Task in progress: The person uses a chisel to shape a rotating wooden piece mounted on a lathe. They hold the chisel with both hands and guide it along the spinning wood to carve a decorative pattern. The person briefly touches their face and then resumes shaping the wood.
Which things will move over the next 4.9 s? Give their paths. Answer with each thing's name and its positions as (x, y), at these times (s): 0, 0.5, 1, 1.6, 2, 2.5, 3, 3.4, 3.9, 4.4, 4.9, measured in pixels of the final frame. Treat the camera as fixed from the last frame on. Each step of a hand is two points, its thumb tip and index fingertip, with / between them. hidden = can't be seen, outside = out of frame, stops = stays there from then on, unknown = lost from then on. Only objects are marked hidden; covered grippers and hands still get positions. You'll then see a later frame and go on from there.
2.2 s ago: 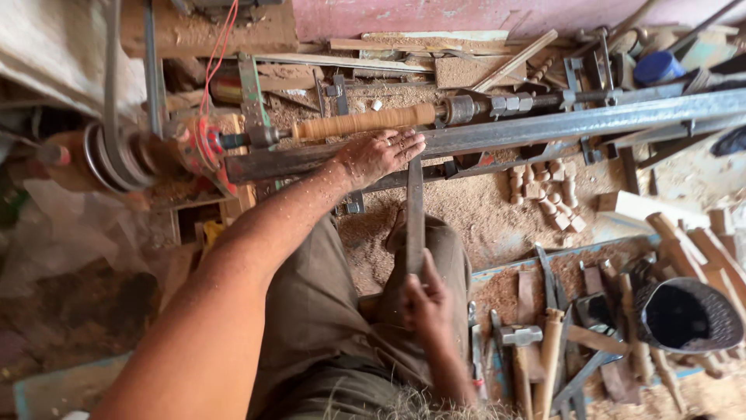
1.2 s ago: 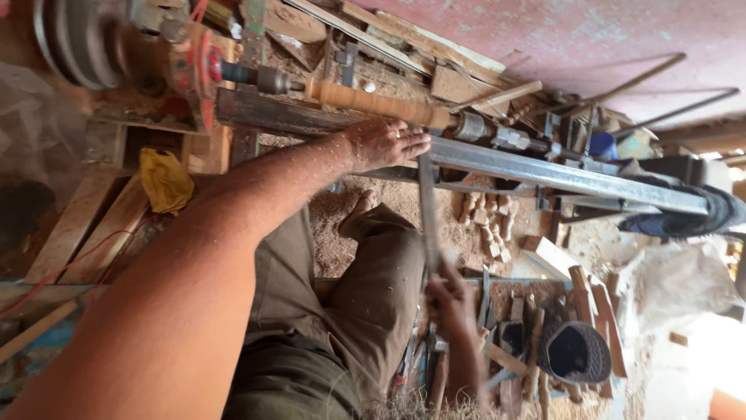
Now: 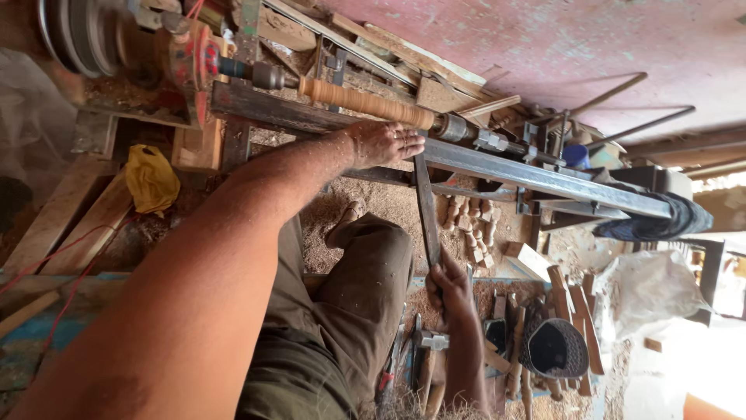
long flat steel chisel: (427, 212) (390, 212) (419, 215) (410, 215) (382, 211) (399, 215) (421, 213) (389, 211) (372, 207) (415, 211) (415, 210)
left hand: (393, 138)/(427, 143) (389, 141)/(421, 144) (392, 141)/(422, 147) (391, 143)/(420, 145) (391, 144)/(419, 144) (393, 145)/(420, 148) (392, 141)/(420, 145) (385, 139)/(415, 146) (381, 138)/(411, 143) (383, 142)/(410, 147) (379, 138)/(408, 141)
right hand: (435, 266)/(439, 241) (368, 264)/(386, 241) (422, 273)/(427, 248) (405, 274)/(415, 248) (356, 259)/(377, 237) (385, 271)/(398, 246) (428, 271)/(432, 248) (372, 267)/(388, 244) (345, 254)/(368, 234) (428, 268)/(427, 249) (426, 268)/(426, 244)

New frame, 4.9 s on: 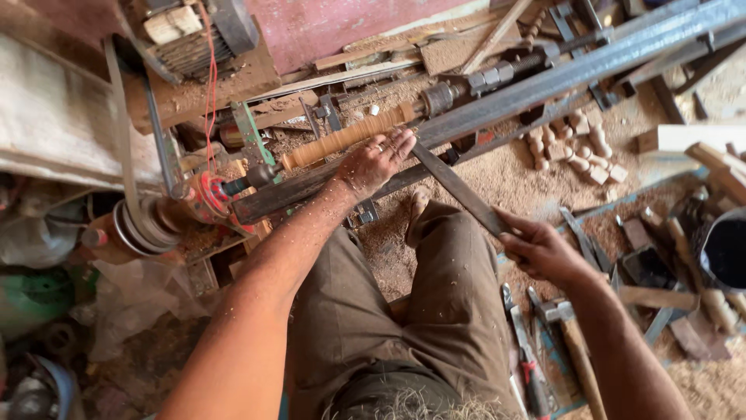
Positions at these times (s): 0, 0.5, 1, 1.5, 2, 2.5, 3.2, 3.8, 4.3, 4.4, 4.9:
long flat steel chisel: (459, 191) (409, 210) (438, 203) (439, 205) (423, 211) (452, 204) (440, 203) (443, 209) (453, 202) (457, 201) (444, 206)
left hand: (388, 149)/(414, 134) (390, 146)/(418, 131) (390, 140)/(426, 134) (392, 140)/(426, 133) (401, 146)/(427, 133) (405, 146)/(432, 131) (394, 139)/(430, 128) (413, 142)/(444, 136) (405, 137)/(441, 127) stops
right hand: (503, 242)/(494, 216) (410, 268)/(424, 239) (454, 263)/(460, 231) (454, 266)/(462, 236) (420, 270)/(432, 241) (472, 261)/(476, 233) (449, 265)/(455, 235) (446, 266)/(458, 235) (469, 261)/(475, 231) (474, 259)/(478, 230) (450, 266)/(459, 236)

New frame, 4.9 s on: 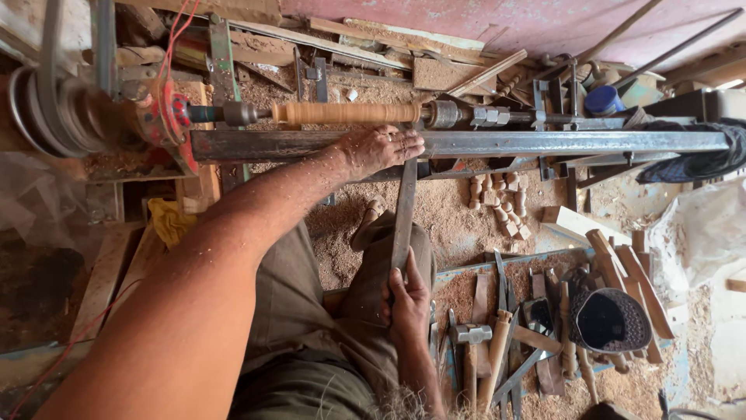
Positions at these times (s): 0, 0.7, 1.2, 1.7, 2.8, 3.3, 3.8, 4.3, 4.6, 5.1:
long flat steel chisel: (404, 215) (424, 212) (395, 214) (408, 211) (366, 209) (366, 206) (392, 211) (426, 201) (401, 207) (396, 207)
left hand: (385, 137)/(423, 146) (384, 137)/(424, 144) (381, 140)/(417, 144) (372, 139)/(412, 146) (365, 141)/(403, 139) (363, 143)/(404, 137) (367, 137)/(407, 138) stops
right hand: (394, 273)/(407, 247) (431, 271)/(438, 244) (386, 274)/(400, 248) (418, 272)/(424, 246) (358, 266)/(377, 241) (353, 262)/(374, 236) (397, 274)/(410, 244) (456, 253)/(451, 228) (413, 268)/(420, 238) (404, 269)/(413, 241)

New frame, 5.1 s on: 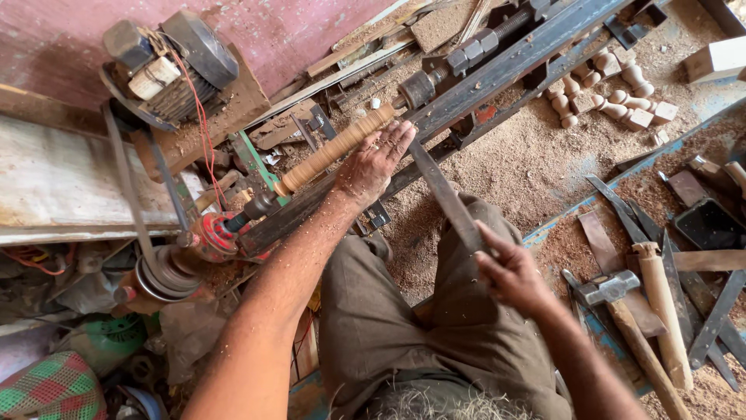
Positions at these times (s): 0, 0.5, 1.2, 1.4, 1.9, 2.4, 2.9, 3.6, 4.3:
long flat steel chisel: (444, 196) (474, 166) (441, 201) (432, 207) (568, 345) (568, 313) (569, 303) stops
left hand: (381, 149)/(412, 127) (384, 147)/(411, 127) (387, 141)/(416, 124) (392, 139)/(409, 119) (359, 248)/(370, 236) (388, 249)/(392, 233) (383, 247)/(389, 233) (376, 243)/(380, 232) (371, 245)/(373, 233)
right hand: (477, 257)/(476, 222) (535, 200)/(516, 178) (470, 262)/(473, 226) (448, 266)/(449, 235) (595, 372)/(623, 360) (592, 378)/(598, 363) (642, 389)/(645, 388) outside (692, 329)/(720, 333)

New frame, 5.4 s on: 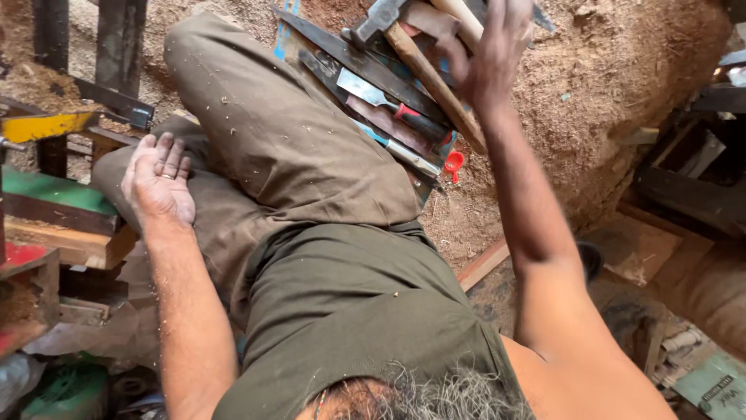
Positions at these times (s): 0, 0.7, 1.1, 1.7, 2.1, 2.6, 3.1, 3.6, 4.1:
rusty pointed dividers: (390, 126) (390, 126) (390, 126) (396, 109) (419, 114) (364, 185) (62, 170) (38, 174) (28, 169)
white and blue handled tool: (396, 149) (404, 109) (400, 129) stops
left hand: (147, 148)/(149, 132) (152, 159)/(147, 140) (153, 208)/(134, 190) (167, 207)/(154, 188) (174, 196)/(161, 179) (177, 203)/(166, 184) (47, 179)/outside (22, 169)/outside (32, 174)/outside

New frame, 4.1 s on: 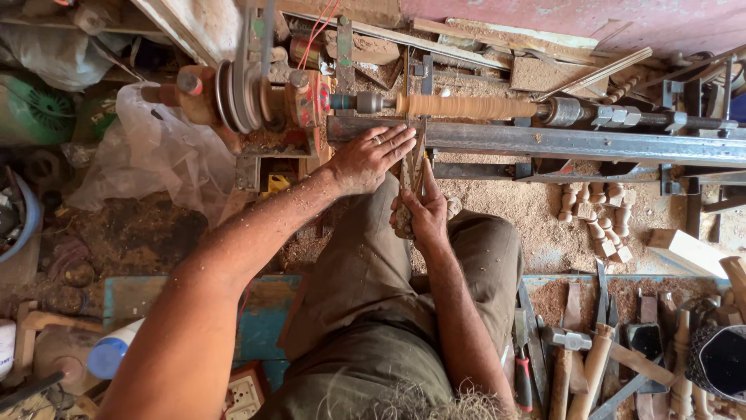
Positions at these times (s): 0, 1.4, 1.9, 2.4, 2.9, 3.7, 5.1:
rusty pointed dividers: (411, 169) (521, 356) stops
large flat steel calipers: (618, 397) (618, 397) (618, 397) (618, 397) (618, 397) (617, 406) (461, 227)
left hand: (388, 157)/(418, 136) (393, 230)/(400, 220) outside outside outside outside (407, 189)/(442, 161)
right hand: (404, 190)/(426, 158) (509, 384)/(511, 384) (568, 406)/(569, 397) (545, 398)/(546, 391) (536, 384)/(537, 377) outside (460, 245)/(455, 238)

